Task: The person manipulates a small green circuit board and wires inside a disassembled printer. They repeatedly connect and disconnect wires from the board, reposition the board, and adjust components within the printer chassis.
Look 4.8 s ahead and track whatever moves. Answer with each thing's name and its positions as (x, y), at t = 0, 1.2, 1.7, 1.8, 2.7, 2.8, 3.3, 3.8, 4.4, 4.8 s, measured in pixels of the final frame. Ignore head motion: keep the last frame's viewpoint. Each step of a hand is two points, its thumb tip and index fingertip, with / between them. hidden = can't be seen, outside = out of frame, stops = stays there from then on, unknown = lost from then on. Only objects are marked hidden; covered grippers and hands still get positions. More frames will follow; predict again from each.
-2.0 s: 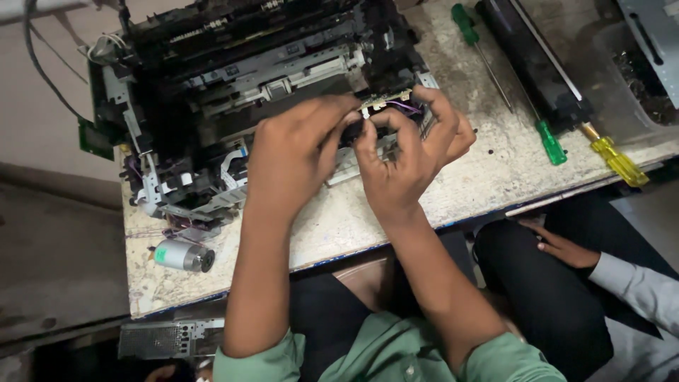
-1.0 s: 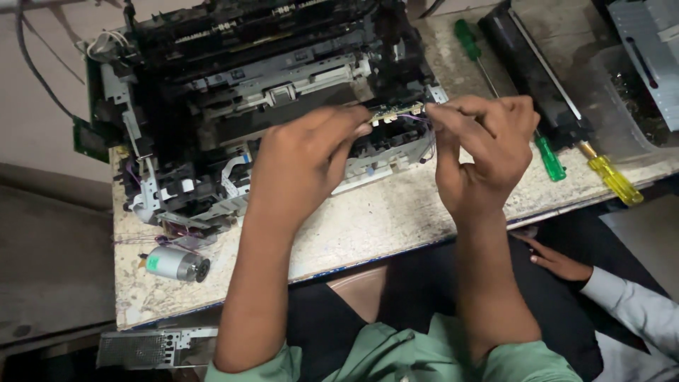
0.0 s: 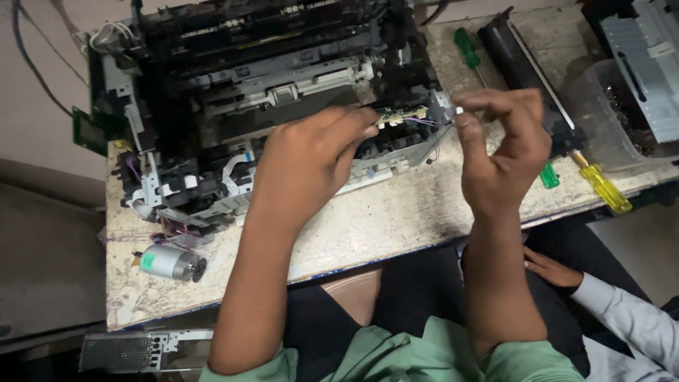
purple wires with connectors: (426, 122) (414, 124) (415, 123) (413, 124) (409, 122) (409, 123) (419, 138) (419, 130) stops
right hand: (457, 113)/(464, 109) (427, 118)/(427, 116) (425, 123)/(457, 110) (411, 129)/(430, 117) (410, 129)/(408, 124) (412, 129)/(407, 130) (409, 132)/(417, 127) (399, 139)/(407, 117) (429, 164)/(449, 155) (430, 146)/(440, 143)

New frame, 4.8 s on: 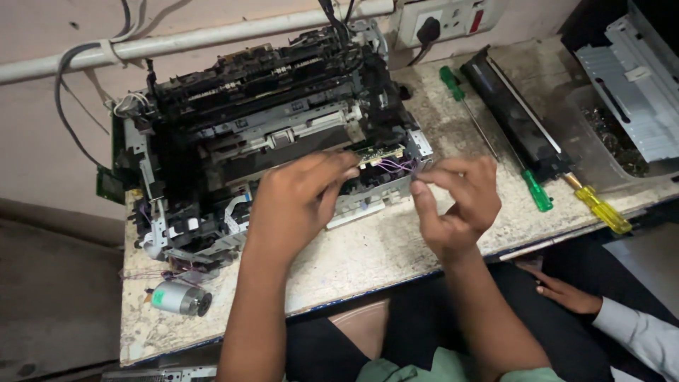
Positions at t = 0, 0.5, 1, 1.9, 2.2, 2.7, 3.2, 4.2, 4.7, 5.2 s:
small green circuit board: (380, 155) (383, 153) (383, 152) (382, 154) (385, 152) (379, 160) (370, 160) (366, 159) (366, 162) (370, 163)
left hand: (346, 177)/(354, 160) (349, 178)/(356, 157) (349, 179)/(356, 156) (351, 177)/(361, 159) (350, 180)/(362, 161) (357, 187)/(356, 173) (356, 191)/(350, 175) (346, 183)/(340, 132) (342, 184)/(342, 134) (338, 191)/(349, 160)
right hand: (414, 179)/(421, 177) (414, 155)/(416, 150) (409, 157)/(413, 154) (404, 162)/(415, 139) (406, 165)/(423, 109) (477, 96)/(474, 64) (397, 176)/(398, 158) (391, 163)/(414, 101) (395, 168)/(409, 93) (449, 135)/(439, 86)

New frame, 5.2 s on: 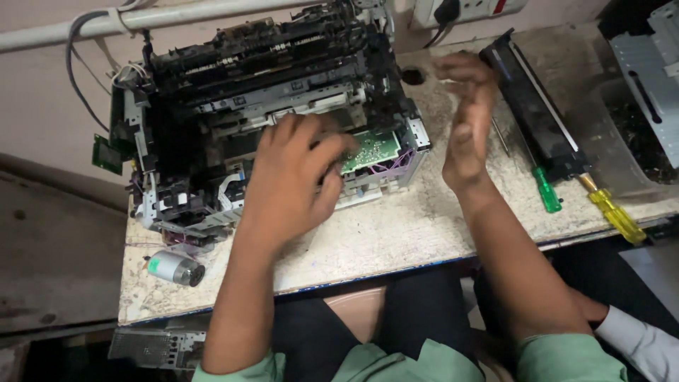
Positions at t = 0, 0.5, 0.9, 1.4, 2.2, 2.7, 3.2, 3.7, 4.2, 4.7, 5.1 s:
small green circuit board: (370, 150) (375, 151) (374, 146) (377, 149) (287, 175) stops
left hand: (335, 176)/(348, 145) (361, 189)/(371, 158) (382, 178)/(372, 157) (395, 174)/(377, 150) (319, 173)/(294, 153) (265, 193)/(257, 169) (279, 192)/(272, 171) (284, 192)/(250, 153) (298, 184)/(290, 159) (266, 172)/(253, 144) (220, 150)/(211, 111)
right hand: (455, 126)/(452, 72) (445, 155)/(441, 100) (460, 146)/(449, 96) (462, 107)/(447, 88) (432, 110)/(423, 94) (440, 122)/(423, 94) (458, 97)/(433, 100) (451, 96)/(431, 103) (406, 40)/outside (396, 26)/(350, 20) (414, 37)/(408, 58)

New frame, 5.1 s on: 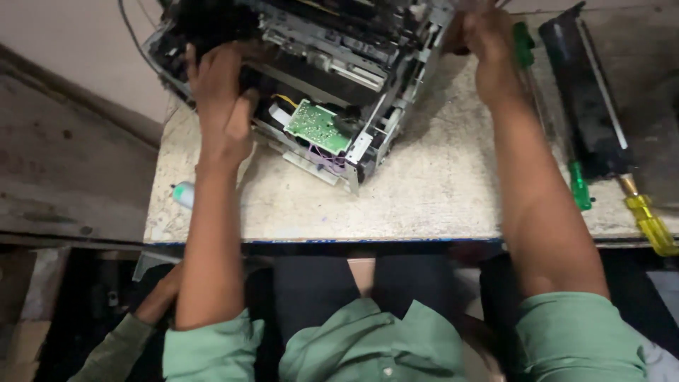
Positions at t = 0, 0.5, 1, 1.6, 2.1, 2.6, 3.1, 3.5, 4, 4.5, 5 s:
disassembled printer chassis: (308, 58) (306, 64) (299, 63) (303, 61) (303, 62) (298, 61) (300, 63) (300, 60) (310, 62) (334, 84) (334, 84)
purple wires with connectors: (328, 161) (328, 161) (328, 161) (319, 158) (322, 163) (324, 160) (325, 161) (451, 142) stops
left hand: (254, 93)/(250, 52) (231, 69)/(245, 60) (260, 116)/(256, 70) (328, 167)/(327, 166) (317, 175)/(297, 158) (318, 170)/(321, 161) (346, 175)/(336, 173) (325, 159)/(259, 83) (179, 47)/(187, 48) (282, 140)/(266, 137) (383, 161)/(372, 128)
right hand: outside/(464, 21) (463, 42)/outside (360, 173)/(381, 89) (350, 172)/(345, 105) (357, 178)/(344, 109) (350, 176)/(352, 110) (351, 177)/(355, 111) (340, 202)/(351, 123) (395, 155)/(412, 99) (556, 66)/(507, 37) (571, 50)/(514, 31)

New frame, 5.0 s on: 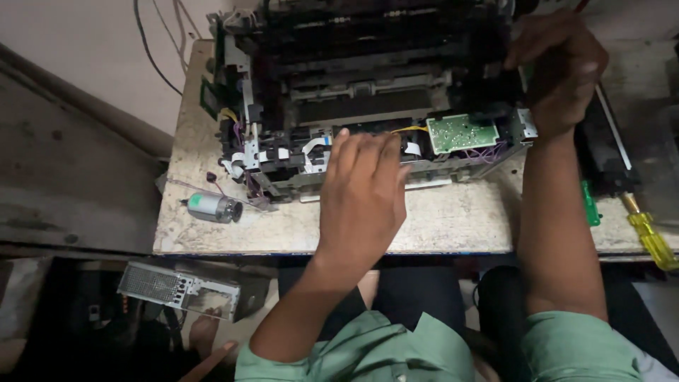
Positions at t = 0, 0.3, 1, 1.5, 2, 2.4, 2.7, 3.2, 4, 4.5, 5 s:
white ribbon cable with blue tip: (413, 150) (415, 147) (429, 149) (435, 152) stops
left hand: (406, 172)/(398, 139) (411, 161)/(409, 133) (424, 163)/(423, 140) (433, 163)/(432, 142) (437, 163)/(431, 138) (438, 164)/(436, 141) (438, 162)/(436, 132) (436, 159)/(437, 151) (435, 161)/(435, 153) (434, 164)/(435, 136) (440, 161)/(429, 124)
right hand: (593, 73)/(531, 53) (541, 100)/(512, 68) (474, 166)/(467, 147) (477, 162)/(471, 140) (482, 161)/(478, 141) (481, 164)/(478, 139) (479, 164)/(479, 140) stops

